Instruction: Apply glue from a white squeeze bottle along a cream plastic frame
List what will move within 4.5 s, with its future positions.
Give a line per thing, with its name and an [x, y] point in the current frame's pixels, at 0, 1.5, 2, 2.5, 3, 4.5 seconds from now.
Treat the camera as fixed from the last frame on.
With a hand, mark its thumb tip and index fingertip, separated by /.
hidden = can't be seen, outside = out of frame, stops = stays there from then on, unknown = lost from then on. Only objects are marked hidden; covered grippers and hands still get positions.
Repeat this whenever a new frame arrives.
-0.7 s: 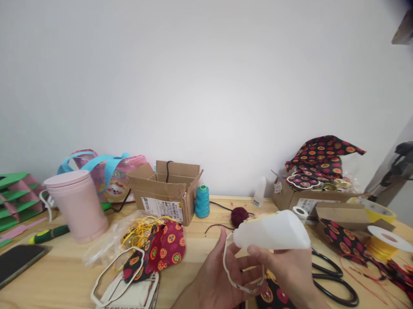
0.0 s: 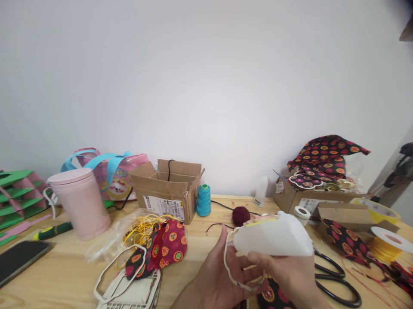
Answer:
white squeeze glue bottle: [274, 237] [272, 254] [270, 253] [268, 248] [269, 249] [278, 244]
cream scalloped plastic frame: [243, 262] [239, 258] [237, 257] [237, 256] [237, 255] [229, 241]
left hand: [225, 227]/[257, 238] [226, 225]/[262, 235] [226, 226]/[263, 236] [226, 225]/[264, 237] [225, 225]/[262, 235] [212, 218]/[237, 217]
right hand: [248, 253]/[262, 226] [250, 278]/[255, 229] [250, 281]/[253, 230] [251, 277]/[253, 225] [252, 274]/[254, 227] [255, 265]/[255, 227]

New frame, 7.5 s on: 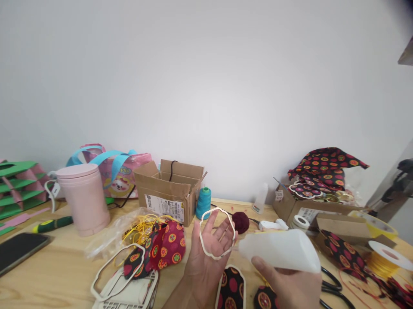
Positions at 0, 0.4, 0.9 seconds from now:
white squeeze glue bottle: [281, 251] [286, 245] [268, 230]
right hand: [253, 251]/[265, 239] [258, 243]/[270, 227] [273, 220]/[268, 215]

